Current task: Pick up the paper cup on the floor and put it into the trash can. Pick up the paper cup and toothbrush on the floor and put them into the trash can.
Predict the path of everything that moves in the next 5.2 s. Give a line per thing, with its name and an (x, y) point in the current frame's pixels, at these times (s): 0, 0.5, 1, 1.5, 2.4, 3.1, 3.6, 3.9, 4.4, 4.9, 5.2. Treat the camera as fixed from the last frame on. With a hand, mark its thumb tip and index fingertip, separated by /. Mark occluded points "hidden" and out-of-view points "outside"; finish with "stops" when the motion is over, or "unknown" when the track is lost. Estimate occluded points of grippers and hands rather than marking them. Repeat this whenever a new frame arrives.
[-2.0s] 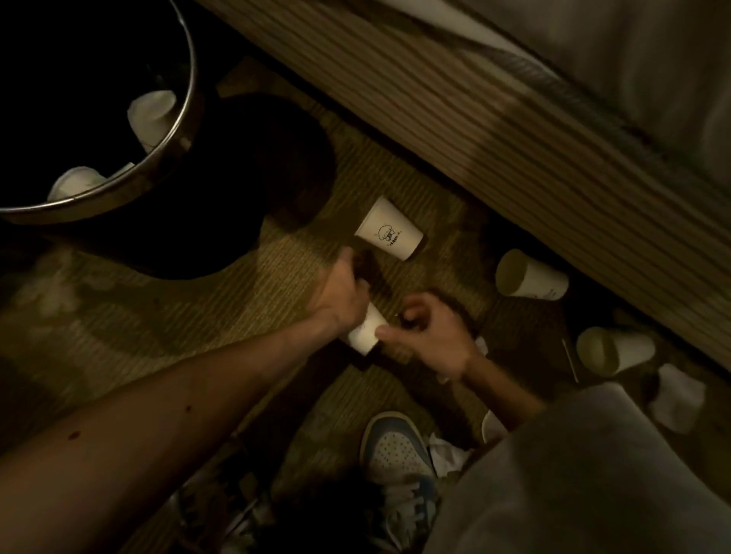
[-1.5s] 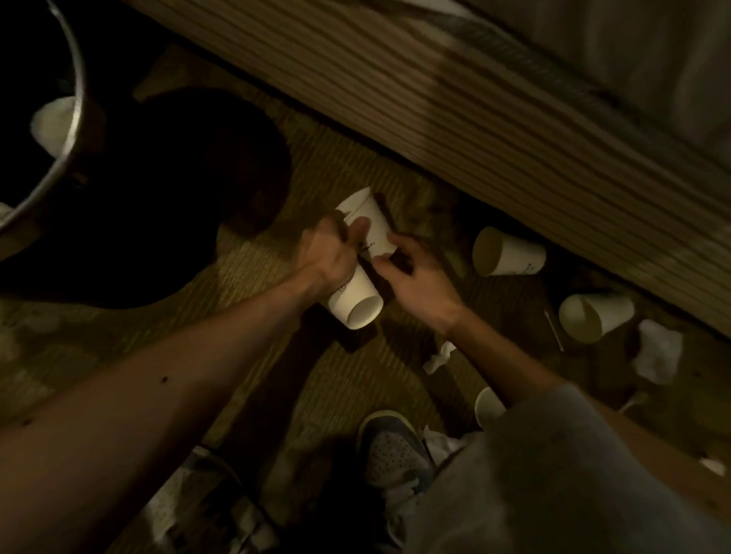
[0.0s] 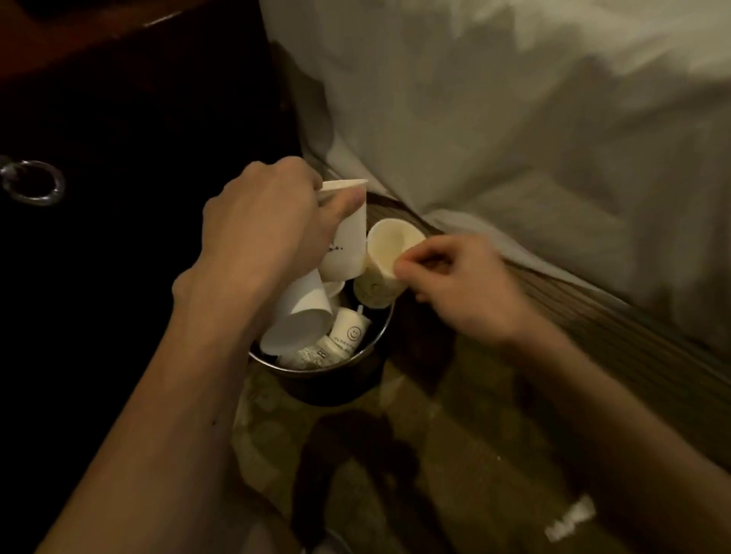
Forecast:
white paper cup with dark dot: (297, 314) (292, 297) (281, 273) (268, 273) (298, 299) (309, 297) stops
white paper cup with logo: (344, 228) (326, 232) (348, 201) (328, 308) (321, 346) stops
white printed paper cup: (386, 260) (338, 319) stops
small tissue scrap: (570, 519) (570, 519) (570, 519) (570, 519) (570, 519) (570, 519) (573, 507) (609, 540) (593, 526) (583, 510) (629, 552)
left hand: (364, 179)/(322, 207) (334, 186)/(307, 215) (306, 158)/(290, 183) (276, 191)/(273, 193) (294, 263)/(290, 255) (581, 442)/(568, 437) (568, 509)/(565, 497) (614, 505)/(609, 523) outside/(604, 538) (620, 534)/(598, 532) outside
right hand: (391, 266)/(391, 266) (321, 306)/(334, 282) (356, 211)/(389, 200) (291, 321)/(308, 277) (315, 286)/(314, 277) (616, 503)/(612, 489) outside/(635, 539) (653, 527)/(653, 527) outside outside outside

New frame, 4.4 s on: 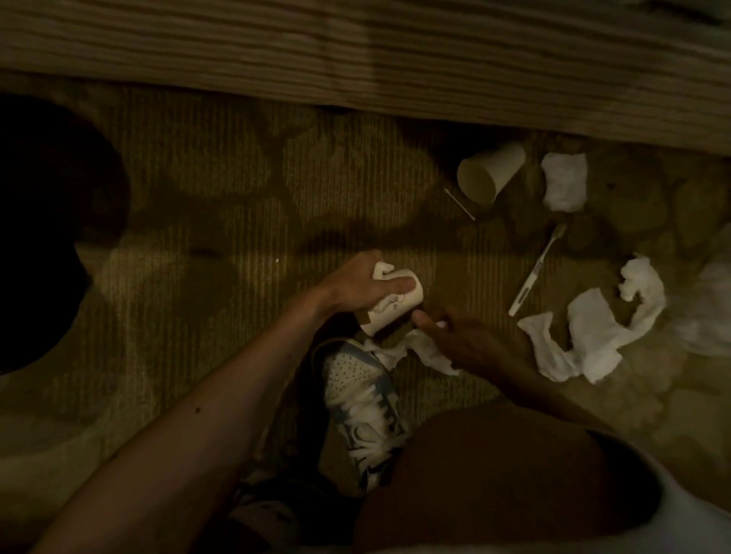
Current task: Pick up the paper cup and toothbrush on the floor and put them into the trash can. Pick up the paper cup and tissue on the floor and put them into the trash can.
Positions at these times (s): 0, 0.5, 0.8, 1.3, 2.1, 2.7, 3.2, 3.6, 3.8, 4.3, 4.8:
white paper cup with drawing: (391, 302) (390, 297) (434, 294) (457, 277) (438, 226) (389, 223) hidden hidden outside hidden hidden
small tissue scrap: (383, 272) (372, 263) (409, 277) (437, 252) (400, 208) (268, 142) hidden hidden outside hidden hidden
crumpled white tissue: (419, 350) (417, 328) (437, 317) (477, 296) (453, 246) (243, 279) outside hidden outside outside hidden
white toothbrush: (536, 271) (536, 271) (536, 271) (544, 267) (476, 199) (453, 197) hidden hidden hidden hidden hidden
cotton swab: (459, 203) (459, 203) (459, 203) (459, 203) (447, 209) (436, 213) hidden hidden outside hidden hidden
left hand: (414, 277)/(395, 275) (403, 263)/(393, 270) (440, 254)/(442, 278) (469, 243)/(448, 252) (433, 186)/(421, 211) (434, 212)/(406, 204) unknown
right hand: (417, 312)/(428, 324) (418, 317)/(418, 307) (438, 297)/(429, 280) (523, 276)/(528, 274) (483, 223)/(483, 210) (448, 226)/(448, 236) unknown

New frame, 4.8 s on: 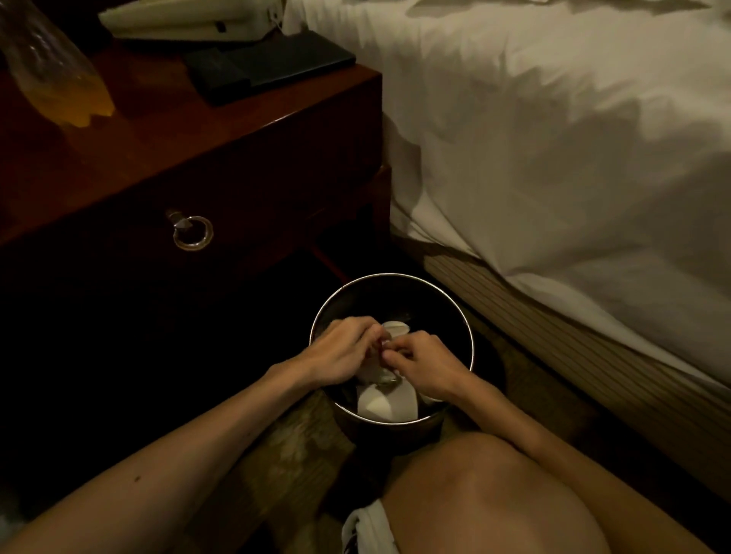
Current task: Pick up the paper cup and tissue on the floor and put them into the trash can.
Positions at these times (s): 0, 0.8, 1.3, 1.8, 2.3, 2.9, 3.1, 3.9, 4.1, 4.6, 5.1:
left hand: (381, 324)/(385, 340) outside outside outside outside outside outside outside outside outside outside
right hand: (381, 353)/(372, 359) outside outside outside outside outside outside outside outside outside outside

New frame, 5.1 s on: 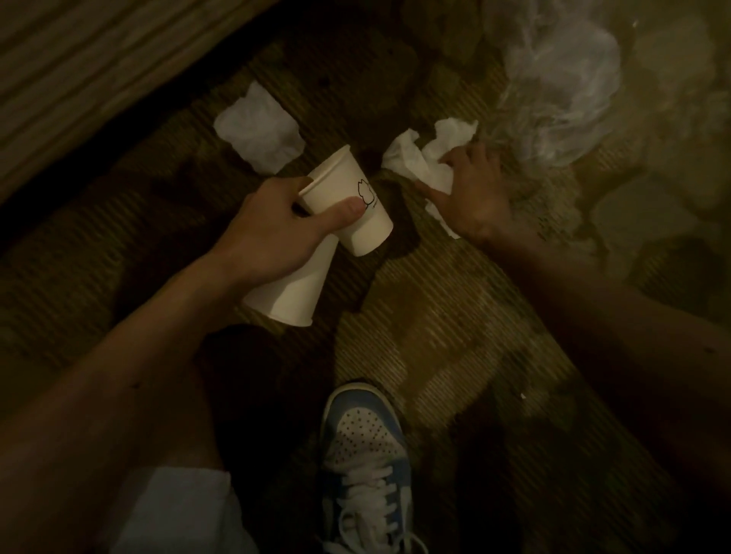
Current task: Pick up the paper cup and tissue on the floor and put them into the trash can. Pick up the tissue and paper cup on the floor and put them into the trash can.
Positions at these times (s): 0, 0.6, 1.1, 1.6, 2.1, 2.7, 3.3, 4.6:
white paper cup: (294, 288) (148, 330) hidden hidden hidden hidden hidden hidden
paper cup with cat drawing: (347, 201) (242, 237) hidden hidden hidden hidden hidden hidden
long strip of tissue: (429, 163) (335, 230) hidden hidden hidden hidden hidden hidden
left hand: (359, 202)/(352, 192) (265, 240)/(248, 233) unknown
right hand: (417, 186)/(444, 158) (297, 215)/(305, 231) unknown

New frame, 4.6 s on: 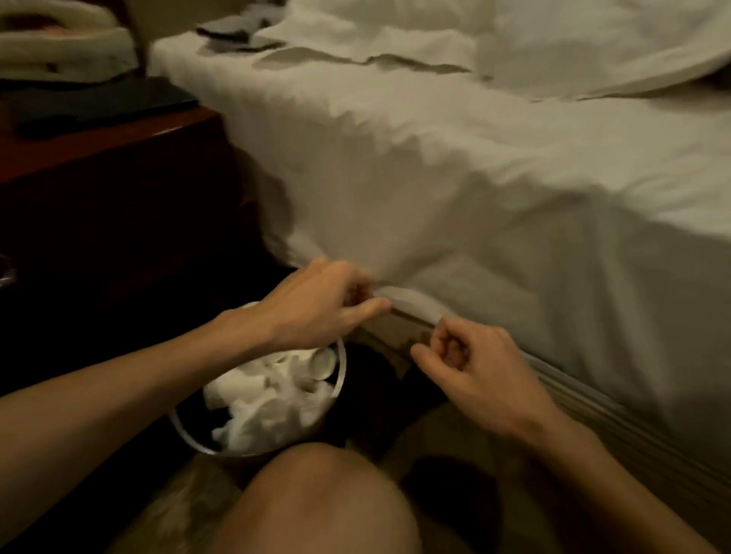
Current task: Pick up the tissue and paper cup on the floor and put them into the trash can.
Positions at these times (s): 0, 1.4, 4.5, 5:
left hand: (392, 300)/(354, 311) outside unknown
right hand: (411, 350)/(438, 362) outside unknown

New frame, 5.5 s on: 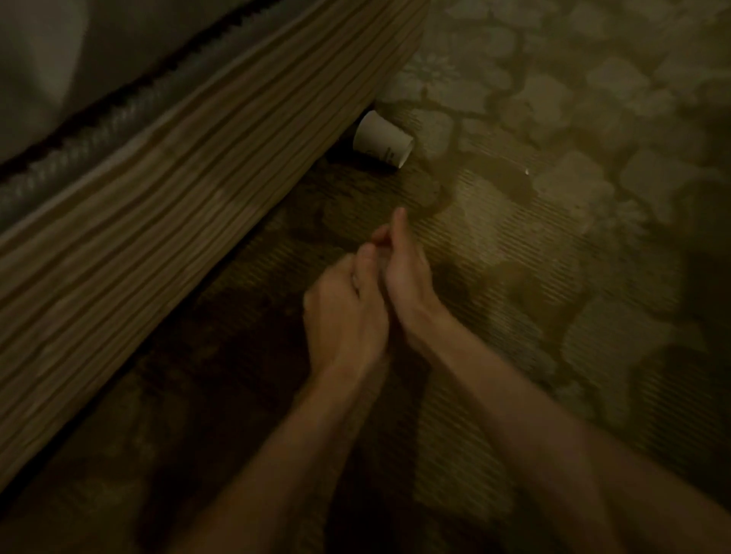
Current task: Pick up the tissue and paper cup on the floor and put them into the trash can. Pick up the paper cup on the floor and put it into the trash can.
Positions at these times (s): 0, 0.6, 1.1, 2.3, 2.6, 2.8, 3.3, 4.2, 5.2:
paper cup with smiley face: (383, 139) (383, 130) (356, 233) hidden hidden hidden hidden hidden hidden
clear plastic bag: (380, 265) (355, 242) (325, 296) hidden hidden hidden hidden hidden hidden
left hand: (369, 240)/(391, 258) (338, 197)/(344, 229) (312, 254)/(307, 287) unknown
right hand: (387, 212)/(364, 222) (392, 153)/(412, 130) (369, 248)/(384, 238) unknown

